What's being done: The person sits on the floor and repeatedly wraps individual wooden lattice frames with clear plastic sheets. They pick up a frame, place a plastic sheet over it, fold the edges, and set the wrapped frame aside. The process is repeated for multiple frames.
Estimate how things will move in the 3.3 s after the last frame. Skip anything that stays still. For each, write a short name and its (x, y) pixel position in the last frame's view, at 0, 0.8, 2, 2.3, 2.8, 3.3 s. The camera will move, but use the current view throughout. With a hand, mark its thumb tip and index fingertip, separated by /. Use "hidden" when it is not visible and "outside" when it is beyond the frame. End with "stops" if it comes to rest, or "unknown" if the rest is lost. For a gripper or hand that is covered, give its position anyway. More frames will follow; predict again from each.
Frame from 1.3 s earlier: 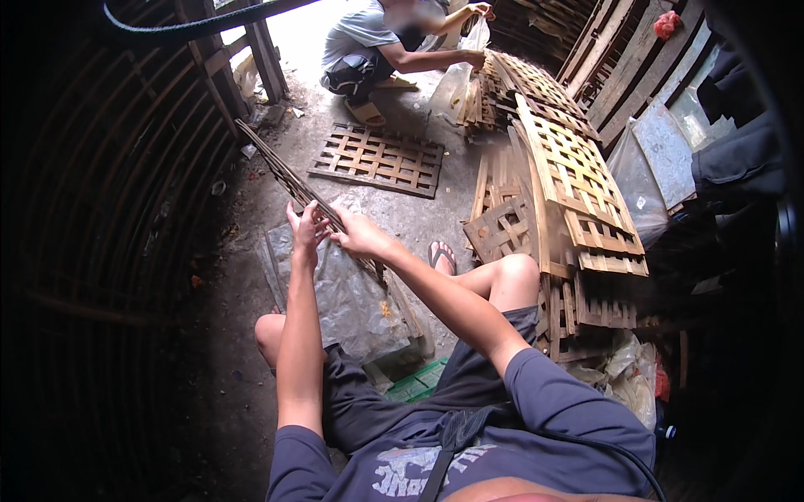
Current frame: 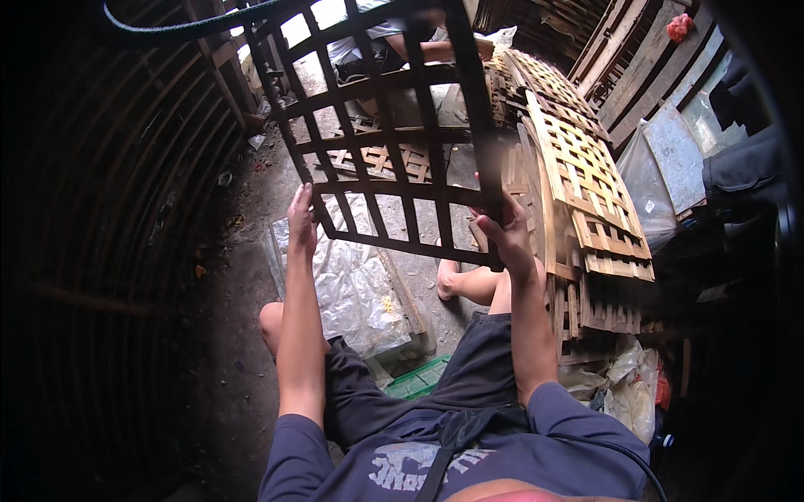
dark wooden lattice frame: (374, 136) (345, 147) (302, 156) (311, 165) (322, 211) (339, 263)
left hand: (307, 187)/(313, 184) (315, 193)/(315, 193) (316, 221)/(336, 236) (309, 223)/(319, 238) (284, 252)/(261, 272) (307, 308)/(283, 316)
right hand: (475, 221)/(479, 184) (420, 247)/(425, 190) (449, 99)/(459, 113) (410, 112)/(394, 126) (400, 219)/(392, 231) (409, 287)/(416, 299)

